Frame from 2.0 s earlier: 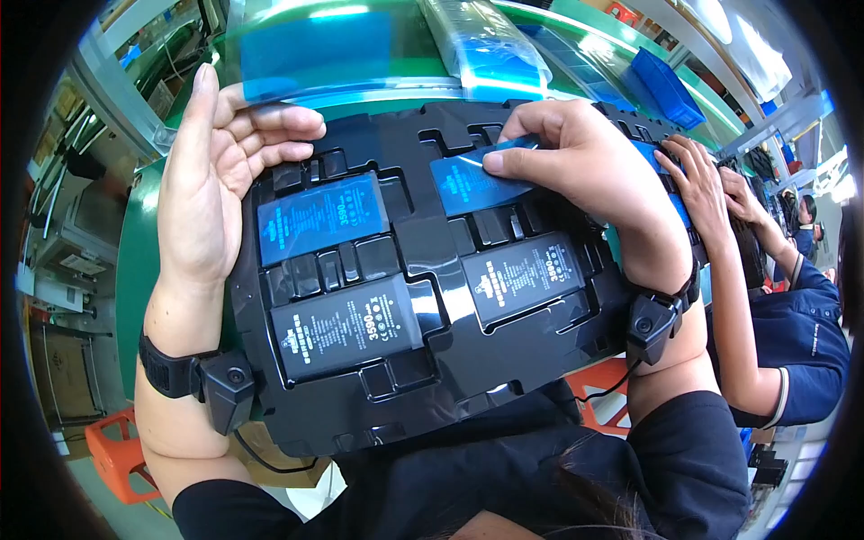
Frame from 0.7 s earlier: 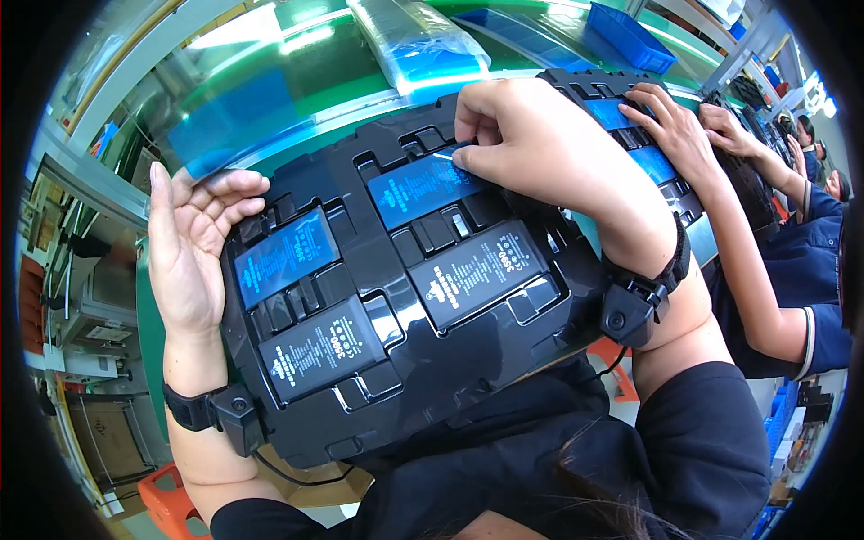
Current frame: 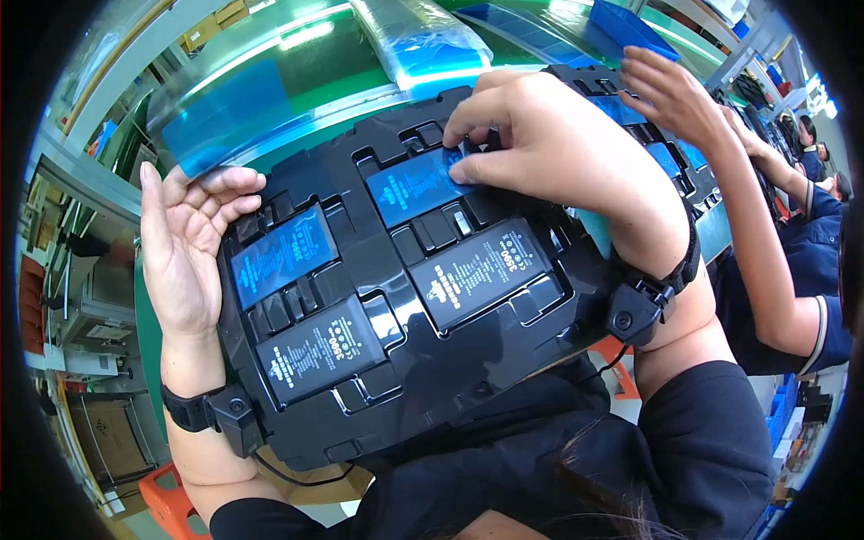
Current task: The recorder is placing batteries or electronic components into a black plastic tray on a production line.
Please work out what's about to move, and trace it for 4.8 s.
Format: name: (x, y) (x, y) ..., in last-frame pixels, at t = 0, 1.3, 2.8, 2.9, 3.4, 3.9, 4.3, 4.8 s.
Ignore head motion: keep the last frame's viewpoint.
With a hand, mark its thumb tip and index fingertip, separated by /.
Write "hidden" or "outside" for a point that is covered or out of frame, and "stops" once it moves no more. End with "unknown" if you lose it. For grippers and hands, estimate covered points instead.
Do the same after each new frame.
blue protective film: (420, 185) (409, 196) (421, 150) (417, 169) (411, 182) stops
right hand: (473, 166)/(466, 138) (416, 188)/(414, 173) (442, 118)/(468, 119) (428, 136)/(452, 136) (426, 150)/(442, 150) (425, 152)/(443, 154) unknown

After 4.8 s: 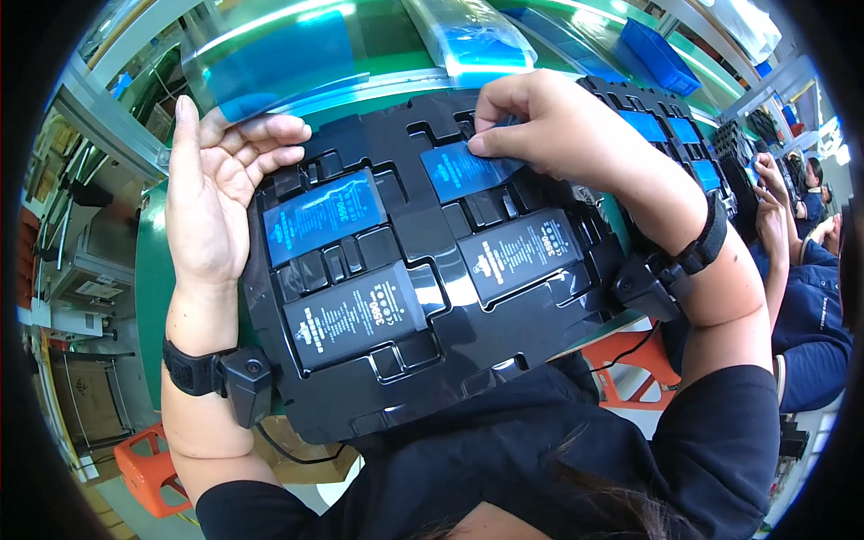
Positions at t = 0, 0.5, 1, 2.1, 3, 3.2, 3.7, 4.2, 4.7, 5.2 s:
clear backing sheets with blue films: (277, 67) (283, 69) (277, 71) (342, 128) (308, 125) (309, 125) (315, 120) stops
blue protective film: hidden hidden hidden outside (515, 236) (515, 236) (515, 236) (511, 239) (541, 210) (514, 230)
left hand: (177, 102)/(274, 102) (182, 106)/(274, 106) (166, 106)/(263, 98) (240, 105)/(303, 151) (204, 111)/(251, 84) (204, 110)/(252, 84) (207, 106)/(255, 82) stops
right hand: (478, 147)/(492, 143) (545, 131)/(537, 106) (541, 155)/(513, 133) (568, 1)/outside (537, 238)/(544, 230) (537, 238)/(545, 232) (537, 242)/(548, 228) (553, 232)/(561, 198) (613, 247)/(601, 230) (547, 215)/(554, 214)

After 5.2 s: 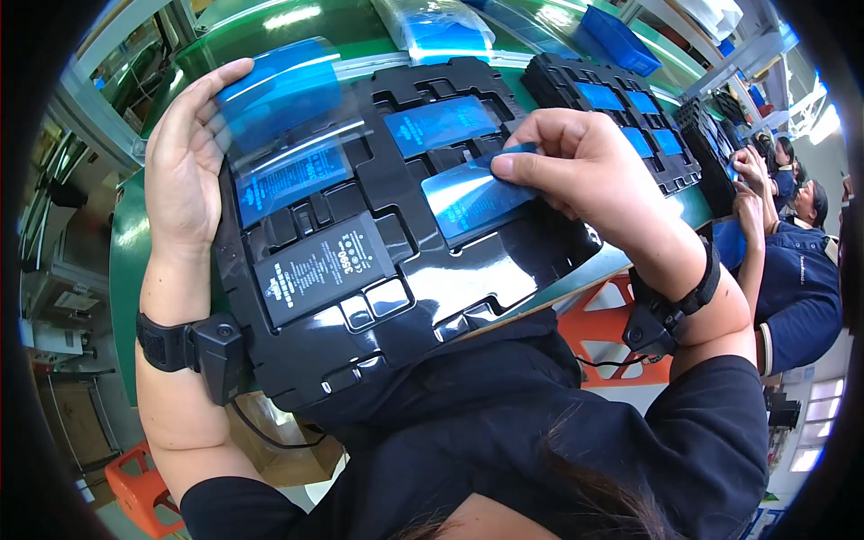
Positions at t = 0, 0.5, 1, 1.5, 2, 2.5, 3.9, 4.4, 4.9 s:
black plastic battery tray: (391, 209) (391, 209) (391, 209) (391, 209) (387, 205) (462, 154) (618, 129) (616, 115) (616, 115)
clear backing sheets with blue films: (286, 99) (285, 99) (289, 99) (286, 105) (287, 95) (241, 99) (273, 88) (276, 60) (296, 97)
blue protective film: (440, 124) (440, 124) (440, 124) (440, 124) (440, 124) (497, 44) (636, 104) (643, 103) (643, 103)
blue protective film: (477, 193) (481, 200) (481, 200) (473, 202) (476, 198) (553, 125) (658, 143) (670, 150) (670, 150)
left hand: (188, 84)/(234, 64) (186, 87)/(233, 65) (189, 84)/(236, 64) (188, 87)/(231, 67) (187, 89)/(231, 67) (142, 100)/(185, 64) (243, 101)/(253, 82) (272, 101)/(238, 33) (266, 89)/(273, 83)
right hand: (505, 167)/(513, 170) (506, 175)/(515, 177) (504, 174)/(513, 180) (524, 165)/(531, 130) (553, 160)/(558, 143) (672, 127)/(639, 82) (680, 149)/(696, 155) (376, 155)/(326, 55) (325, 104)/(315, 62)

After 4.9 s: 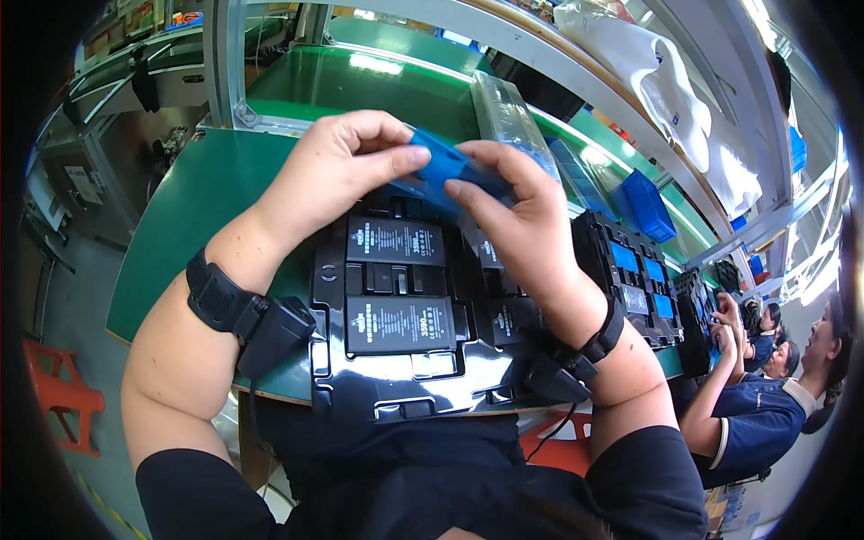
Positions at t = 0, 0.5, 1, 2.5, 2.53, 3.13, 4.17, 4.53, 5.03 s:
clear backing sheets with blue films: (439, 175) (419, 145) (406, 106) (411, 117) (411, 118) (421, 118) (436, 148) (442, 151) (422, 157)
blue protective film: hidden (471, 123) (394, 216) (393, 236) stops
left hand: (424, 156)/(424, 152) (398, 126)/(361, 130) (376, 105)/(363, 95) (384, 115)/(377, 122) (384, 115)/(378, 122) (393, 115)/(388, 107) (405, 145)/(419, 76) (406, 142)/(404, 138) (400, 139)/(377, 150)
right hand: (457, 194)/(464, 158) (515, 144)/(521, 133) (408, 203)/(430, 211) (410, 220)/(427, 226) (410, 220)/(428, 226) (486, 173)/(493, 150) (454, 158)/(462, 129) (470, 147)/(475, 123) (465, 151)/(466, 132)

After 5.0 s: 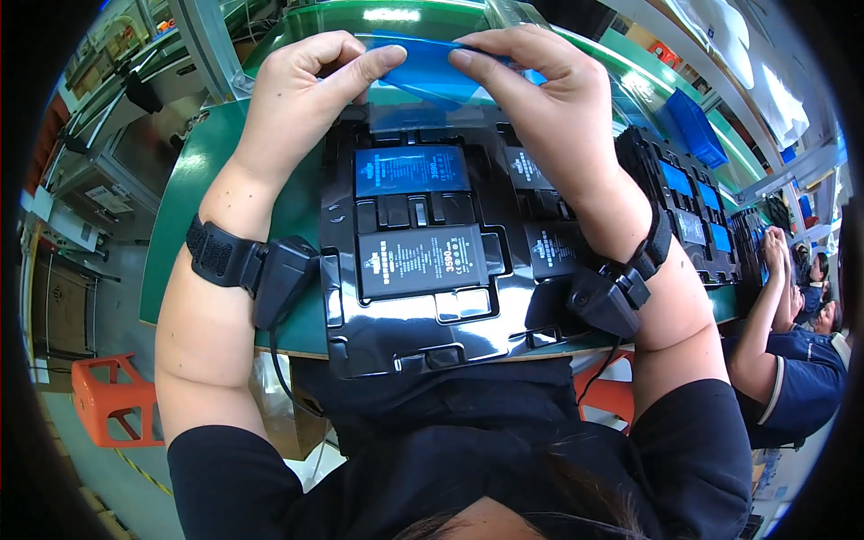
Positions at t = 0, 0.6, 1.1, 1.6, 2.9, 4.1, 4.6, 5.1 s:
clear backing sheets with blue films: (421, 78) (369, 33) (390, 46) (385, 46) (372, 25) (473, 74) (418, 144) (387, 105)
blue protective film: hidden (440, 124) (413, 248) (415, 256) (397, 266) (438, 258) stops
blue protective film: hidden hidden hidden hidden hidden hidden (638, 60) (682, 209)
left hand: (393, 65)/(372, 82) (337, 15)/(321, 50) (343, 14)/(331, 42) (345, 13)/(331, 40) (332, 34)/(327, 59) (439, 116)/(450, 11) (379, 98)/(342, 126) (332, 71)/(355, 95)
right hand: (469, 62)/(467, 43) (494, 108)/(498, 118) (443, 217)/(457, 228) (442, 225)/(459, 238) (430, 246)/(441, 236) (501, 106)/(496, 48) (660, 96)/(659, 90) (694, 206)/(698, 213)

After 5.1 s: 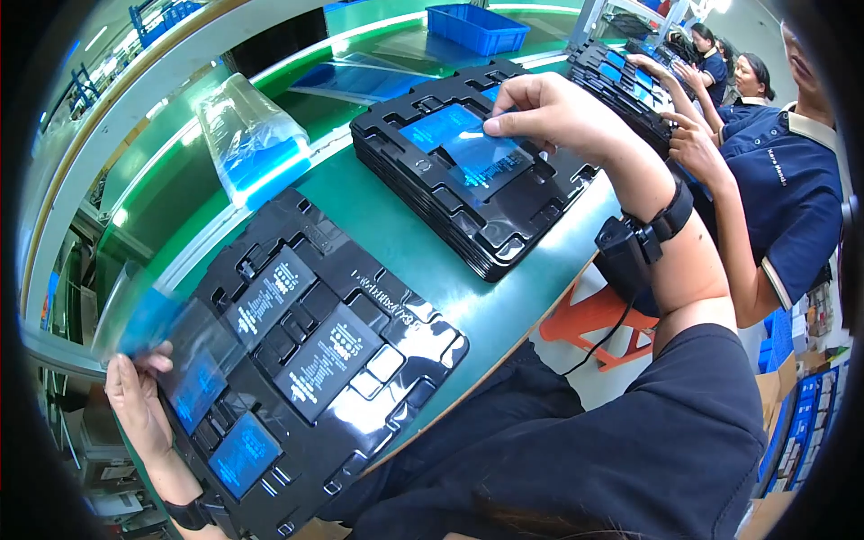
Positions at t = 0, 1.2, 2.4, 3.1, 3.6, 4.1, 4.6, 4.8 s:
clear backing sheets with blue films: (165, 331) (149, 350) (160, 338) (164, 344) (150, 349) stops
blue protective film: (479, 146) (492, 174) (487, 169) (487, 172) (496, 148) (493, 167) stops
left hand: (118, 353)/(144, 347) (109, 373)/(129, 358) (111, 361)/(134, 342) (116, 362)/(143, 345) (108, 368)/(127, 339) (104, 372)/(119, 337) (106, 370)/(124, 346) (108, 374)/(129, 352)
right hand: (489, 131)/(504, 130) (496, 157)/(507, 151) (517, 153)/(515, 129) (520, 164)/(511, 155) (523, 127)/(536, 125) (515, 145)/(524, 141) stops

